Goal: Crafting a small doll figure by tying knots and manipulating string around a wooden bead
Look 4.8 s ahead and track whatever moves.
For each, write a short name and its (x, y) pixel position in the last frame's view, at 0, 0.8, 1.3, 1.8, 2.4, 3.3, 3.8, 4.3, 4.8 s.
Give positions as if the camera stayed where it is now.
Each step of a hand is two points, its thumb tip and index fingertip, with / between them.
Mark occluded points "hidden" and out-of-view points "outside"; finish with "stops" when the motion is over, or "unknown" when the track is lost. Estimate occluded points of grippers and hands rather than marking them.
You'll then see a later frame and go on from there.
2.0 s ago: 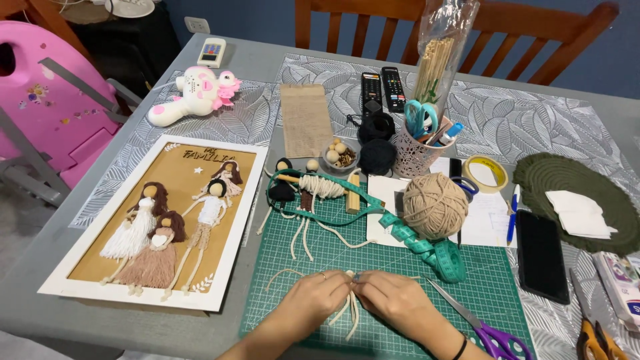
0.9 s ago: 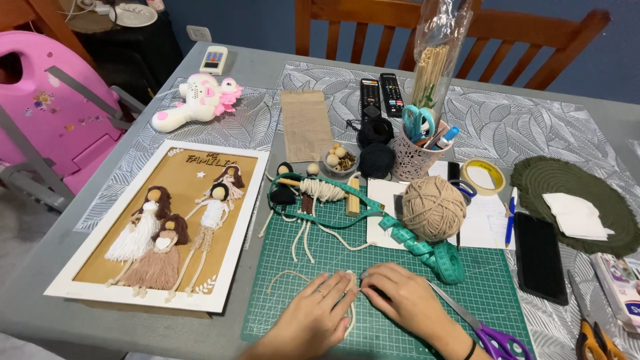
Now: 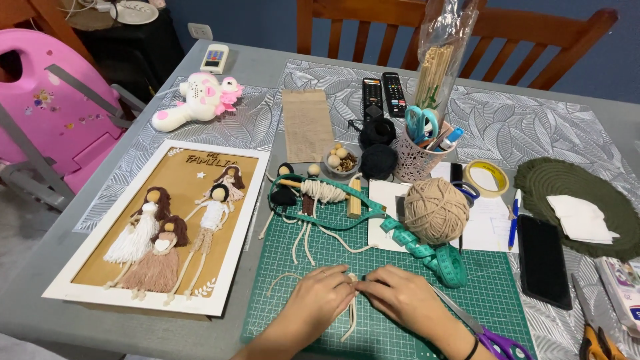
left hand: (353, 295)/(356, 286) (354, 288)/(351, 288) (347, 294)/(355, 287) (341, 298)/(355, 288) (351, 313)/(351, 286) (341, 300)/(347, 284) (344, 294)/(350, 283) (339, 300)/(351, 282) (342, 295)/(350, 276)
right hand: (367, 294)/(358, 286) (359, 293)/(359, 289) (356, 295)/(360, 290) (372, 292)/(361, 291) (356, 300)/(353, 286) stops

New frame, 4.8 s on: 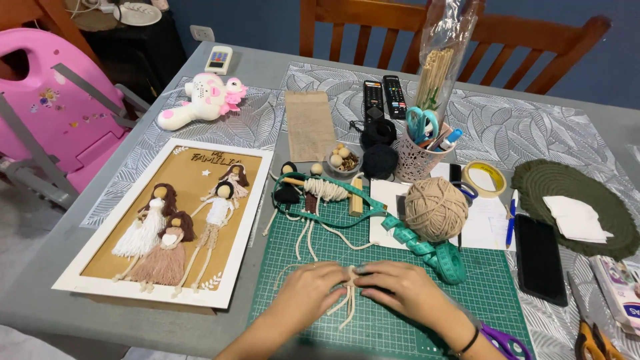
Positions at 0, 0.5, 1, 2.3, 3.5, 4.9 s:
small cream cord doll wrapped with beige yarn: (351, 283) (352, 280) (351, 282) (352, 275) (363, 268) (366, 262)
left hand: (345, 291)/(352, 273) (349, 288)/(353, 277) (350, 282)/(351, 272) (353, 277)/(350, 268) (366, 270)/(368, 264) (362, 268)/(362, 263)
right hand: (363, 295)/(355, 283) (358, 288)/(358, 282) (355, 282)/(354, 275) (359, 270)/(359, 264) (370, 271)/(365, 257) (376, 261)/(373, 252)

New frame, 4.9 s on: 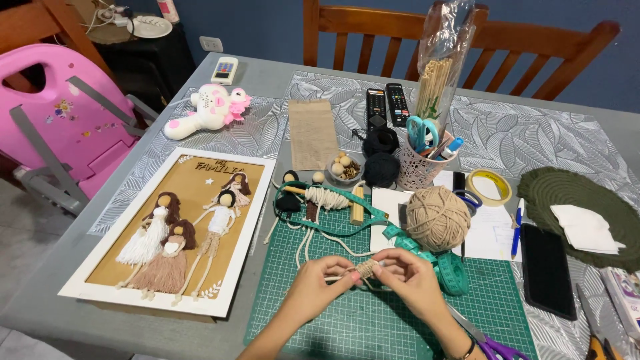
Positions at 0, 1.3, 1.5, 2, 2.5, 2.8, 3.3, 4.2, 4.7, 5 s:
small cream cord doll wrapped with beige yarn: (364, 271) (365, 288) (366, 288) (366, 287) (369, 288) (363, 269) (366, 269) (365, 274) (364, 275) (365, 262)
left hand: (360, 277)/(360, 272) (365, 280)/(365, 285) (366, 279)/(366, 282) (364, 279)/(361, 280) (365, 278)/(365, 282) (359, 266)/(362, 267) (362, 270)/(364, 273) (367, 275)/(370, 272) (373, 278)/(377, 272) (367, 261)/(370, 256)
right hand: (375, 270)/(372, 261) (367, 300)/(371, 280) (367, 299)/(371, 283) (366, 298)/(364, 278) (366, 299)/(371, 283) (365, 283)/(372, 263) (367, 277)/(374, 266) (368, 286)/(369, 261) (376, 272)/(372, 266) (377, 275)/(384, 259)

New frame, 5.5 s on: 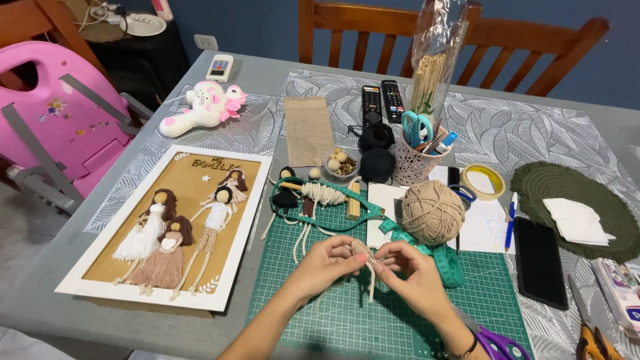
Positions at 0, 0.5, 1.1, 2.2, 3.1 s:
small cream cord doll wrapped with beige yarn: (363, 255) (371, 254) (378, 264) (384, 264) (384, 263)
left hand: (366, 259)/(366, 248) (376, 257)/(375, 265) (376, 266)/(388, 268) (390, 274)/(380, 263) (388, 263)/(387, 259)
right hand: (374, 267)/(376, 259) (396, 258)/(399, 248) (389, 277)/(393, 267) (400, 271)/(400, 267) (398, 270)/(396, 266)

